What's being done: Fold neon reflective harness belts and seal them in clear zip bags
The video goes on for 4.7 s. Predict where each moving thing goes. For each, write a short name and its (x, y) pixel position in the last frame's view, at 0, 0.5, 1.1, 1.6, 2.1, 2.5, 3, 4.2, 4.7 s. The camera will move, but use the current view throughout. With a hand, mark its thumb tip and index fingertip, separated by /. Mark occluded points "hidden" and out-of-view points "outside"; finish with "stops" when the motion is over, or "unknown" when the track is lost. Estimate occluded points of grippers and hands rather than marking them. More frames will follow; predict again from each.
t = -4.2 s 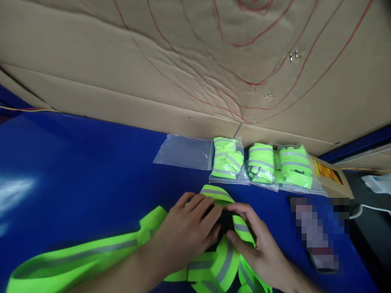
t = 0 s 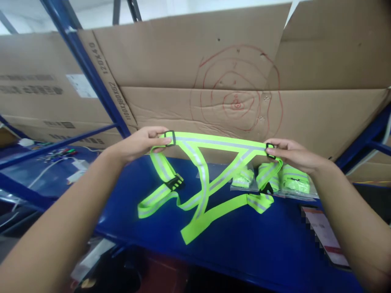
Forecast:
neon green reflective harness belt: (206, 175) (222, 152) (240, 192) (232, 171) (229, 172) (228, 184) (227, 193) (234, 191) (236, 192)
left hand: (174, 142)/(172, 144) (77, 1)/(93, 52) (164, 93)/(159, 104) (167, 101)/(183, 116) (198, 139)/(200, 133) (210, 154)/(207, 148) (211, 164)/(210, 160) (219, 167)/(223, 159) (218, 168)/(214, 165)
right hand: (264, 151)/(263, 152) outside/(326, 84) (328, 81)/(320, 112) (312, 116)/(293, 129) (268, 126)/(259, 138) (247, 154)/(242, 159) (250, 178)/(246, 181) (249, 144)/(248, 142) (251, 147)/(250, 146)

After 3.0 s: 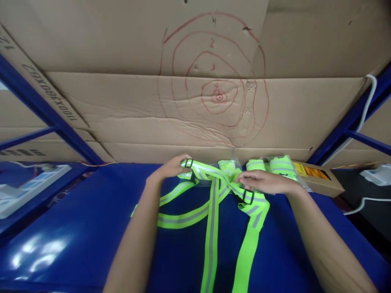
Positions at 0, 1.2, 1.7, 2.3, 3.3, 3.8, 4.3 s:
neon green reflective harness belt: (215, 202) (224, 201) (226, 200) (223, 205) (224, 205) (225, 205) (221, 205)
left hand: (194, 169)/(192, 164) (203, 174)/(207, 163) (202, 174)/(198, 170) (207, 174)/(211, 157) (177, 133)/(181, 132) (200, 154)/(200, 154) (210, 153)/(208, 147)
right hand: (240, 183)/(236, 186) (236, 144)/(235, 141) (238, 145)/(236, 144) (214, 159)/(212, 155) (206, 168)/(214, 174) (208, 158)/(210, 162) (208, 151)/(211, 155)

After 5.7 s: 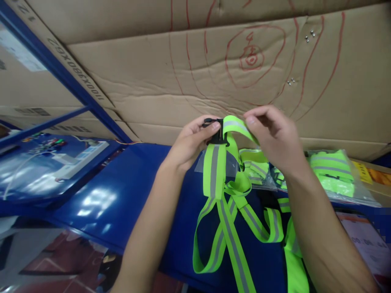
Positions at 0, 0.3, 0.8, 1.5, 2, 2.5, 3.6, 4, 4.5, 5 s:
neon green reflective harness belt: (231, 199) (228, 199) (224, 194) (224, 198) (220, 193) (226, 190) (245, 201) (236, 200) (232, 202) (241, 195)
left hand: (222, 125)/(223, 123) (212, 114)/(213, 115) (209, 110)/(210, 110) (209, 107)/(213, 113) (197, 105)/(205, 114) (202, 106)/(207, 111) (231, 172)/(227, 173) (217, 166)/(213, 153) (222, 171)/(212, 156) (209, 160)/(205, 151)
right hand: (247, 121)/(243, 126) (225, 158)/(230, 166) (223, 153)/(223, 154) (217, 147)/(223, 146) unknown

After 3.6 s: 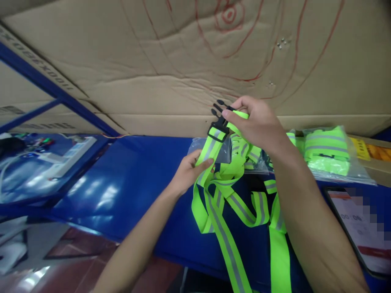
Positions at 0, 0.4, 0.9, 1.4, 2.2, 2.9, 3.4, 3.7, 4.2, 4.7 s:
neon green reflective harness belt: (229, 189) (220, 189) (217, 191) (229, 183) (228, 179) (223, 187) (228, 186) (230, 183) (223, 191) (213, 196)
left hand: (215, 160)/(212, 161) (200, 155)/(196, 141) (206, 160)/(194, 145) (189, 150)/(186, 140) (198, 152)/(198, 148) (197, 153)/(198, 147) (203, 159)/(202, 150) (201, 157)/(197, 147) (195, 153)/(192, 140) (177, 156)/(165, 128)
right hand: (222, 111)/(228, 115) (213, 128)/(220, 129) (203, 132)/(213, 136) (269, 107)/(272, 108) unknown

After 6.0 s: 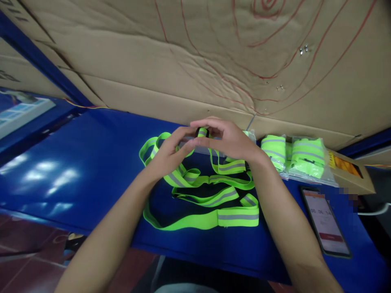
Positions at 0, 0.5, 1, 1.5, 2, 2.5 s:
neon green reflective harness belt: (205, 181) (195, 183) (190, 181) (202, 185) (210, 187) (211, 191)
left hand: (197, 142)/(200, 136) (182, 135)/(185, 134) (232, 230)/(238, 204) (235, 235)/(235, 213) (227, 208)/(235, 211) (242, 234)/(238, 209)
right hand: (194, 141)/(190, 126) (203, 143)/(200, 127) (255, 205)/(242, 193) (248, 223)/(233, 212) (241, 222)/(238, 220) (256, 210)/(251, 219)

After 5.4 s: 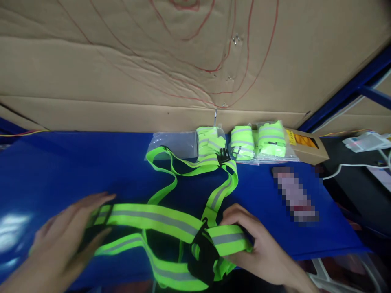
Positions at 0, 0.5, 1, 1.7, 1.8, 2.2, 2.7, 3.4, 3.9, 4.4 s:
neon green reflective harness belt: (183, 224) (195, 230) (158, 240) (179, 207) (181, 205) (184, 203) (184, 204) (188, 208) (181, 207) (192, 213)
right hand: (229, 256)/(224, 235) (219, 289)/(210, 253) (221, 234)/(216, 216) (226, 164)/(228, 158) (225, 162)/(228, 157) (229, 176)/(227, 161) (228, 178)/(223, 164) (223, 191)/(210, 178) (216, 225)/(203, 176) (221, 178)/(219, 176)

